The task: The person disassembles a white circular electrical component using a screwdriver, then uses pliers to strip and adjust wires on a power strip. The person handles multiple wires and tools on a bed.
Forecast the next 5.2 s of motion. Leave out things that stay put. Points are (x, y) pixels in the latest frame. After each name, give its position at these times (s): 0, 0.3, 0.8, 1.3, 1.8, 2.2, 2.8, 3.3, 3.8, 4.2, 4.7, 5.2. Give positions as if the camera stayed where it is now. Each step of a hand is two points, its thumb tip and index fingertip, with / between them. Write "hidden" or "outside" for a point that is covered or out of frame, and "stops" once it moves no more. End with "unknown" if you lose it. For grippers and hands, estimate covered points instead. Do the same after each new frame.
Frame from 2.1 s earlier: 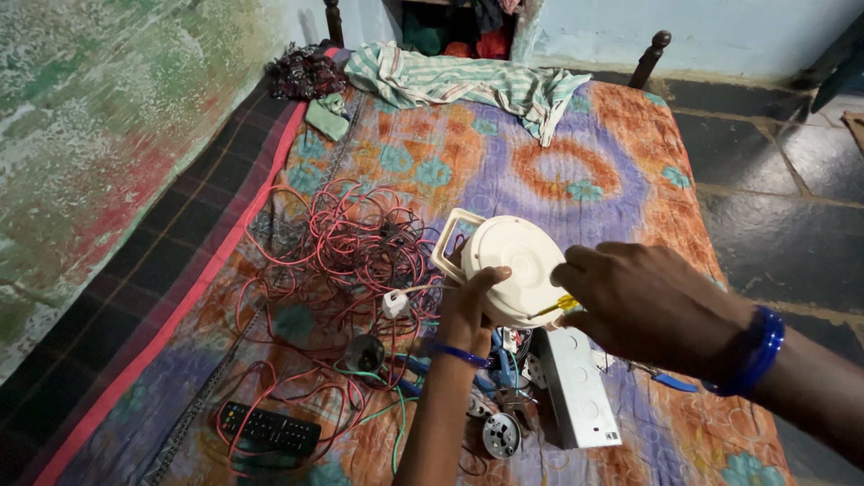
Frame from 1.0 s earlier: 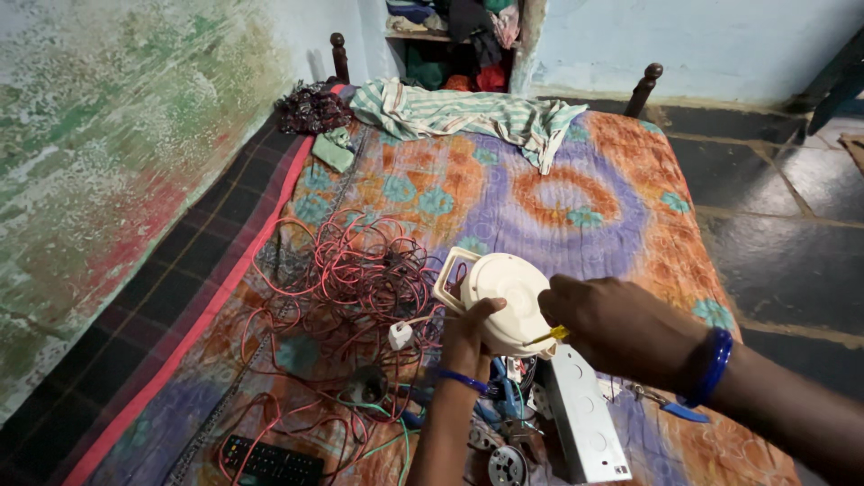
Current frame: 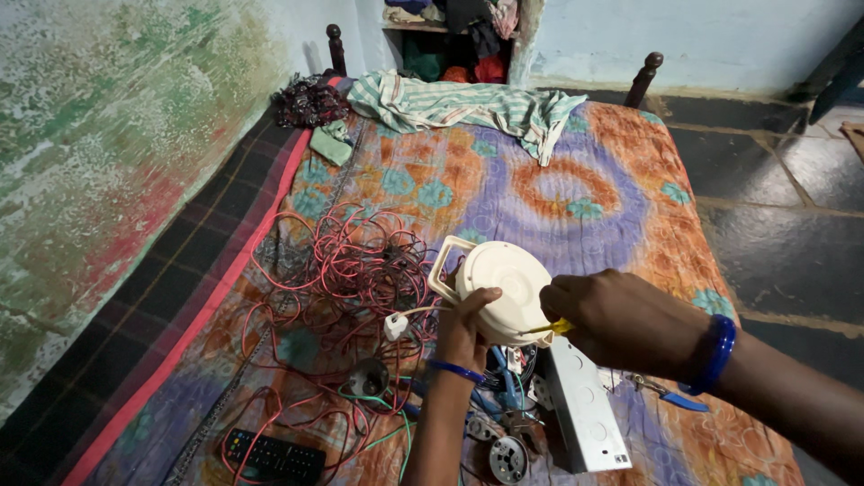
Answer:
yellow screwdriver: (558, 327) (553, 321) (554, 328) (554, 336) (576, 335) (567, 343) (565, 337) stops
right hand: (564, 320)/(565, 318) (551, 329)/(572, 320) (544, 337)/(555, 328) (572, 344)/(559, 331) (575, 348)/(546, 335) (570, 360)/(545, 348) (571, 337)/(568, 324) (574, 330)/(572, 323) (564, 334)/(570, 324) (576, 333)/(566, 316) (573, 337)/(569, 327) (562, 341)/(562, 329)

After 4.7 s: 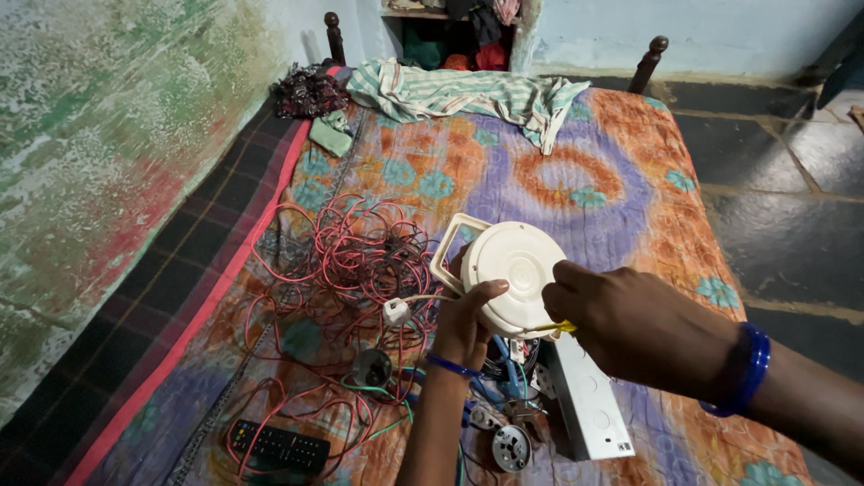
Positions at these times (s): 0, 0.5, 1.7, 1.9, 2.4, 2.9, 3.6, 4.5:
yellow screwdriver: (563, 327) (558, 325) (558, 329) (558, 329) (558, 327) (554, 330) (556, 322) (585, 263)
left hand: (499, 288)/(485, 248) (497, 286)/(488, 256) (496, 286)/(491, 257) (494, 287)/(490, 260) (493, 287)/(487, 260) (493, 286)/(491, 266) (494, 286)/(487, 262) (484, 273)/(500, 259)
right hand: (573, 325)/(569, 315) (561, 329)/(561, 317) (556, 335)/(587, 322) (560, 321)/(550, 304) (566, 323)/(564, 311) (562, 326)/(552, 314) (549, 339)/(560, 316) (568, 269)/(562, 290)

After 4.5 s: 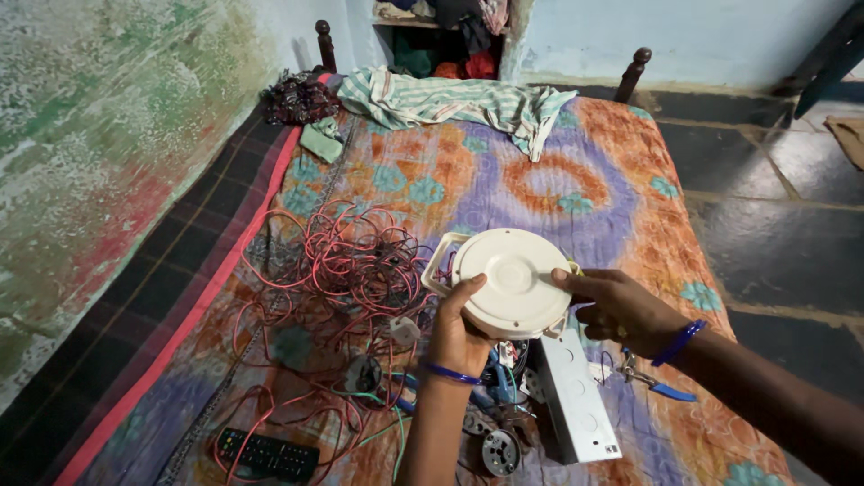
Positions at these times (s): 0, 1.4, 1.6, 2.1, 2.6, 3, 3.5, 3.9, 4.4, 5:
white round extension reel: (512, 281) (588, 274) (594, 286) (581, 281) stops
yellow screwdriver: (575, 269) (629, 284) (635, 300) hidden hidden hidden hidden hidden hidden hidden
tangled red wire: (348, 265) (348, 265) (348, 265) (348, 265) (348, 265) (358, 284) (362, 276) (347, 266) (345, 283) (331, 268)
black bulb holder: hidden hidden hidden hidden hidden hidden (371, 250) (385, 249) (395, 252) (447, 231)
left hand: (476, 279)/(491, 265) (507, 281)/(505, 274) (496, 276)/(497, 274) (491, 268)/(491, 263) (425, 275)/(419, 256) (327, 274)/(317, 272) (367, 257)/(357, 234) (406, 294)/(407, 261) (412, 323)/(418, 291) (402, 298)/(399, 281)
right hand: (559, 275)/(553, 296) (614, 290)/(620, 304) (619, 302)/(622, 322) (565, 309)/(568, 312) (459, 398)/(464, 393) (427, 423)/(424, 414) (410, 416)/(411, 394) (432, 262)/(433, 256) (386, 263)/(402, 247) (458, 226)/(458, 218)

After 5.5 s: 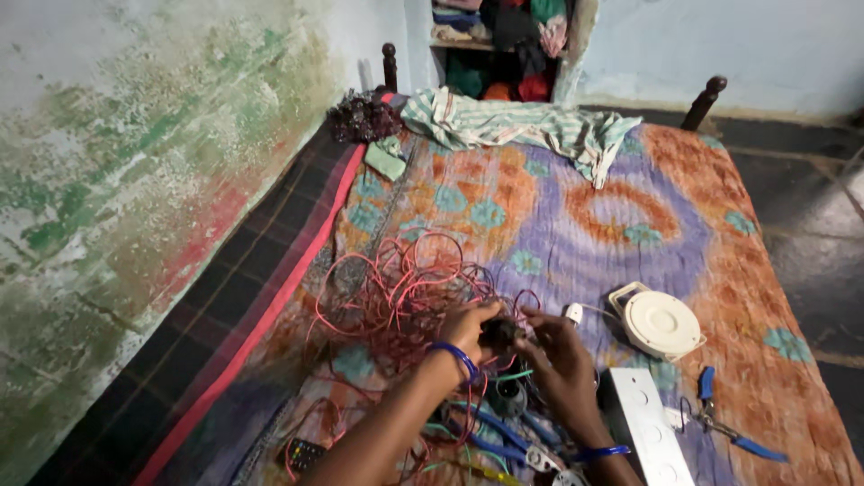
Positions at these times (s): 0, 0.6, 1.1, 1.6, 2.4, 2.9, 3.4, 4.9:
yellow screwdriver: (491, 474) (491, 474) (491, 474) (509, 449) (548, 397) (546, 396) (530, 389) (543, 397)
black bulb holder: (498, 332) (517, 347) (518, 374) (502, 367) (490, 369) (492, 367) stops
left hand: (497, 301)/(501, 305) (514, 321)/(510, 315) (520, 391)/(508, 361) (514, 382)/(513, 352) (502, 386)/(499, 350) (502, 384)/(501, 350) stops
right hand: (524, 348)/(532, 329) (523, 364)/(526, 350) (543, 384)/(532, 362) (509, 463)/(508, 437) (546, 413)/(545, 386) (547, 411)/(546, 386) (540, 400)/(544, 397) (536, 398)/(541, 392)

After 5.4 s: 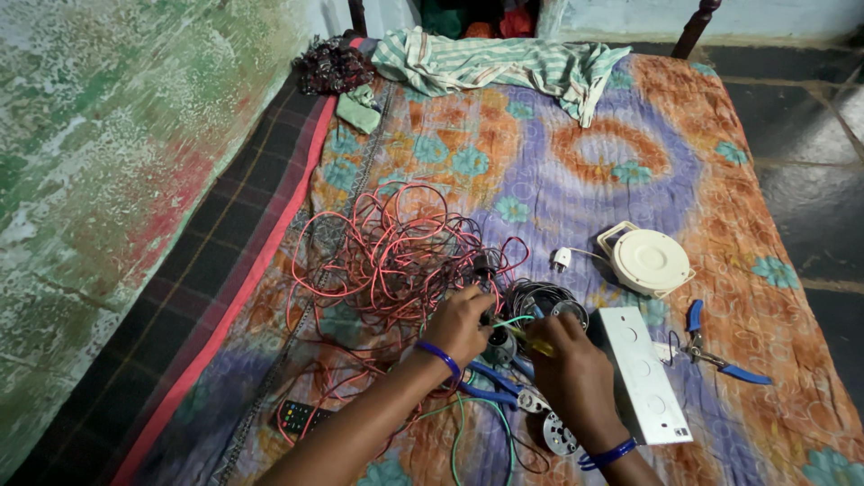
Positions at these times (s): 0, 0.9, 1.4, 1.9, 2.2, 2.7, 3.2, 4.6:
yellow screwdriver: (536, 343) (537, 316) (530, 311) (523, 311) (622, 316) (676, 336) (548, 335) (521, 325)
right hand: (533, 347)/(535, 335) (512, 329)/(510, 308) (504, 317)/(506, 312) (501, 310)/(504, 301) (587, 313)/(596, 303) (642, 335)/(655, 330) (560, 359)/(557, 339) (523, 333)/(530, 331)

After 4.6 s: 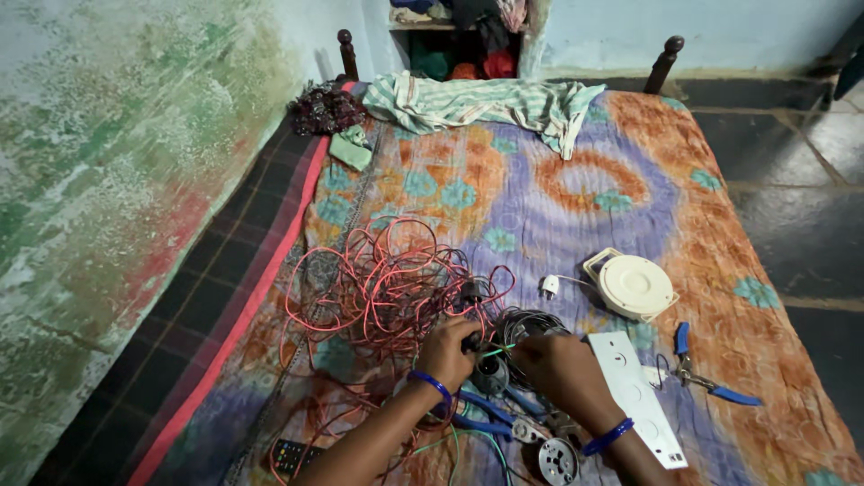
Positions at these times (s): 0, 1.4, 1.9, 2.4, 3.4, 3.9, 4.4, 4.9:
yellow screwdriver: (513, 347) (518, 355) (511, 319) (503, 318) (504, 317) (511, 314) (612, 322) (637, 347)
left hand: (472, 350)/(480, 326) (469, 343)/(478, 319) (477, 340)/(479, 316) (477, 343)/(479, 316) (482, 337)/(477, 313) (489, 342)/(482, 317) (491, 353)/(481, 321) (495, 354)/(486, 325)
right hand: (516, 355)/(523, 353) (523, 363)/(517, 347) (495, 333)/(502, 334) (491, 335)/(496, 325) (492, 333)/(494, 324) (496, 324)/(497, 317) (591, 333)/(597, 323) (617, 354)/(625, 348)

